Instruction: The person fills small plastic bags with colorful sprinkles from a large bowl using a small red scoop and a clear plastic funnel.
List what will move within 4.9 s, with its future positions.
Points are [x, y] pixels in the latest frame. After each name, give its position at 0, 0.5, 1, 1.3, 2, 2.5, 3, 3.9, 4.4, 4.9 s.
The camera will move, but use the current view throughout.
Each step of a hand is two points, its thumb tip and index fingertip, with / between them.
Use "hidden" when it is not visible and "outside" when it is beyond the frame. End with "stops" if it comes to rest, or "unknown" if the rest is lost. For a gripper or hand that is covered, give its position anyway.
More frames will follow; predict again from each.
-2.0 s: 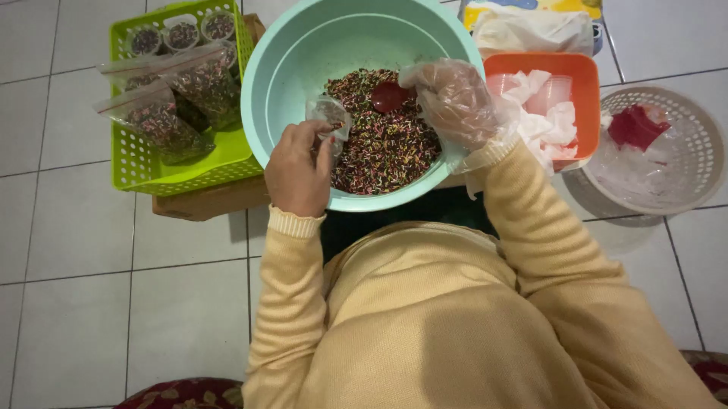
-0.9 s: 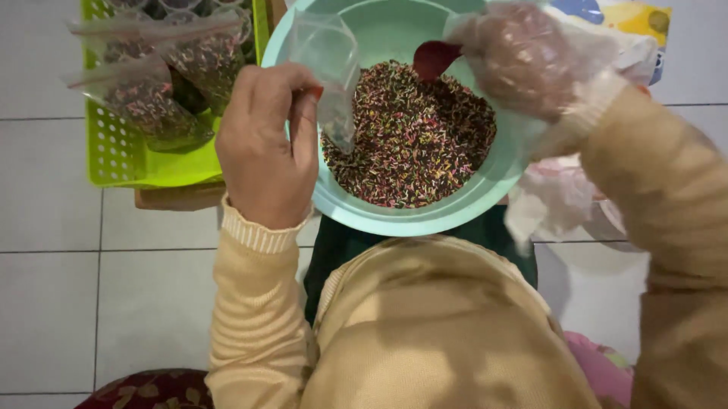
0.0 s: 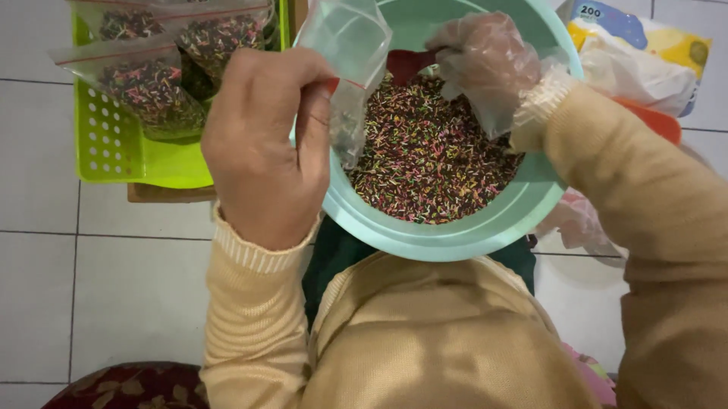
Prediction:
small red scoop: [409, 64] [371, 126] [433, 165] [420, 80] [377, 147] [468, 144] [497, 134] [510, 106] [484, 110] [464, 110]
small clear zip bag: [346, 70] [342, 67] [361, 67] [369, 57] [366, 62] [391, 113] [393, 135] [401, 141] [390, 135] [383, 131]
left hand: [315, 77]/[325, 74] [305, 66]/[313, 67] [329, 70]/[341, 70] [331, 69]/[347, 68] [331, 67]/[343, 66] [361, 127]/[376, 120] [370, 142]/[384, 138] [385, 139]/[389, 135] [372, 133]/[370, 128] [353, 124]/[367, 94]
right hand: [445, 60]/[422, 55] [393, 105]/[370, 118] [493, 144]/[453, 138] [476, 59]/[460, 71] [427, 132]/[389, 136] [519, 121]/[505, 125] [551, 132]/[517, 129] [564, 112]/[559, 109] [533, 90]/[510, 100] [540, 97]/[511, 104]

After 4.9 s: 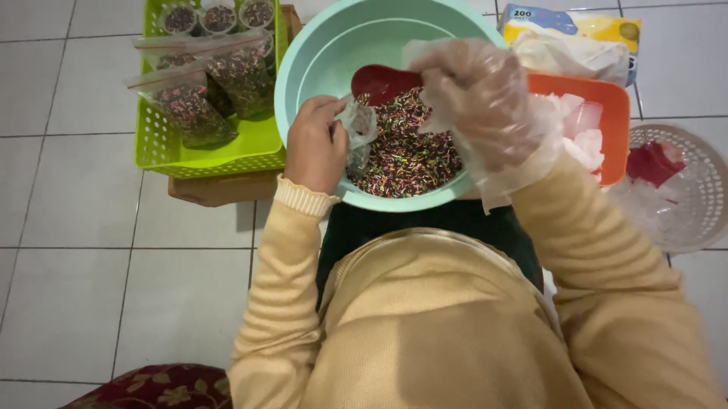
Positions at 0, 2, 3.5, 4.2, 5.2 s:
small red scoop: [382, 83] [430, 119] [431, 114] [374, 106] [387, 106]
left hand: [334, 125]/[343, 103] [337, 123]/[342, 102] [350, 126]/[346, 100] stops
right hand: [435, 69]/[411, 74] [468, 101]/[450, 109] [463, 100]/[448, 105] [432, 94]/[408, 99] [444, 88]/[422, 101]

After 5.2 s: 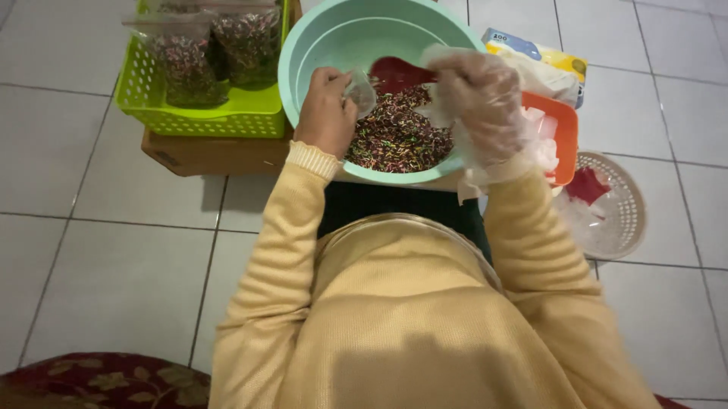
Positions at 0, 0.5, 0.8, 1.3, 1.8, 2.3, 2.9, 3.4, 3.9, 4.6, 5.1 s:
small red scoop: [398, 75] [432, 84] [424, 94] [419, 52] [427, 95] [433, 55] [400, 69] [425, 84] [432, 86] [417, 84] [421, 94]
right hand: [451, 65]/[431, 73] [453, 92]/[438, 84] [453, 79]/[446, 77] [461, 63]/[445, 58] [456, 100]/[451, 85] [471, 77]/[459, 57] [423, 61]/[412, 59] [460, 72]/[443, 73] [478, 72]/[461, 74] [443, 81]/[427, 82] [478, 85]/[450, 81]

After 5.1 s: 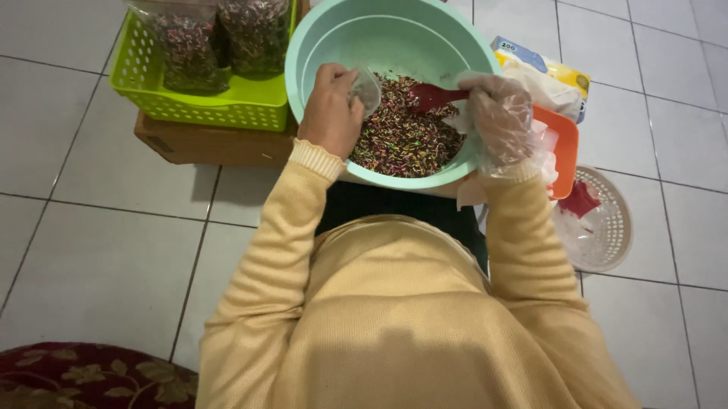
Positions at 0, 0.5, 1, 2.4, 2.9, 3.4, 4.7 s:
small red scoop: [433, 97] [420, 55] [443, 103] [438, 88] [443, 64] [440, 97] [422, 96]
right hand: [492, 92]/[465, 86] [469, 87]/[454, 70] [458, 100]/[447, 93] [472, 75]/[456, 76] [465, 84]/[463, 60] [466, 80]/[453, 84] [463, 87]/[446, 88]

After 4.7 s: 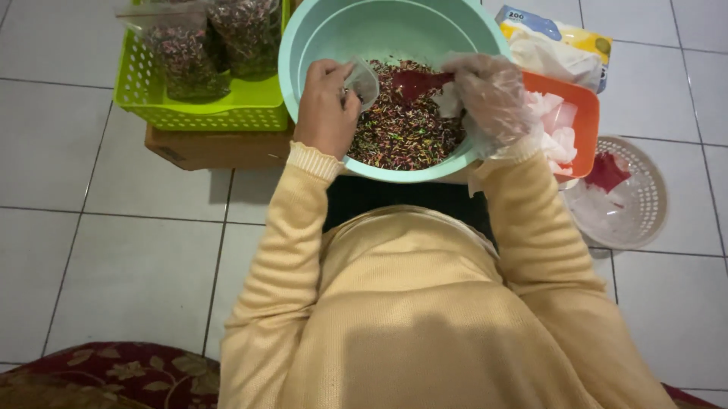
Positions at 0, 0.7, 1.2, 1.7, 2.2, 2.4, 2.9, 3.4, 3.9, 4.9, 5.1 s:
small red scoop: [417, 83] [420, 74] [427, 79] [409, 56] [419, 86] [417, 66] [424, 77] [434, 66] [424, 53] [430, 88] [430, 84]
right hand: [460, 69]/[441, 72] [457, 92]/[453, 79] [471, 62]/[459, 70] [446, 56]/[426, 57] [458, 72]/[440, 74] [473, 61]/[459, 49] [462, 91]/[447, 72] [481, 67]/[467, 50] [440, 43]/[436, 42] [460, 73]/[446, 73] [467, 67]/[453, 71]

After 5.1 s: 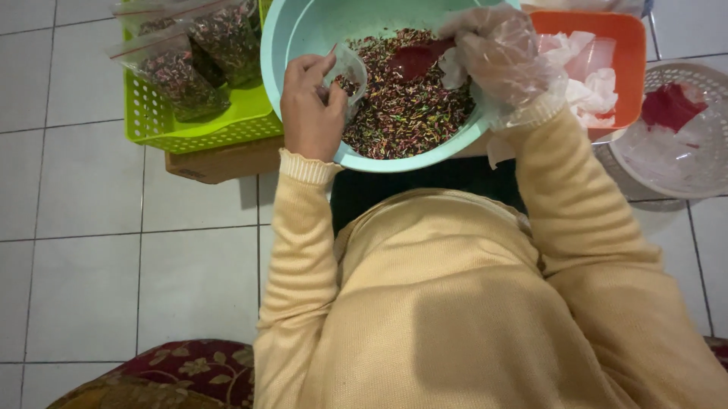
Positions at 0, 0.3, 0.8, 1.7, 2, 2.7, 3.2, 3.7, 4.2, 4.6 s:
small red scoop: [417, 59] [400, 37] [413, 44] [378, 36] [424, 58] [374, 42] [405, 4] [409, 27] [399, 30] [358, 15]
small clear zip bag: [347, 76] [347, 76] [348, 74] [345, 79] [347, 78] [348, 81] [346, 79] [339, 69] [320, 39] [316, 33]
left hand: [330, 83]/[332, 55] [330, 81]/[333, 52] [329, 80]/[333, 50] [329, 84]/[332, 56] [329, 84]/[331, 56] [331, 87]/[333, 57] [334, 90]/[332, 54] [325, 84]/[328, 48] [304, 58]/[303, 17] [299, 51]/[298, 11]
right hand: [457, 30]/[440, 38] [482, 14]/[435, 14] [463, 60]/[435, 40] [424, 57]/[406, 34] [445, 54]/[429, 48] [438, 35]/[411, 29] outside [457, 7]/[434, 7] [426, 29]/[421, 27] [423, 13]/outside

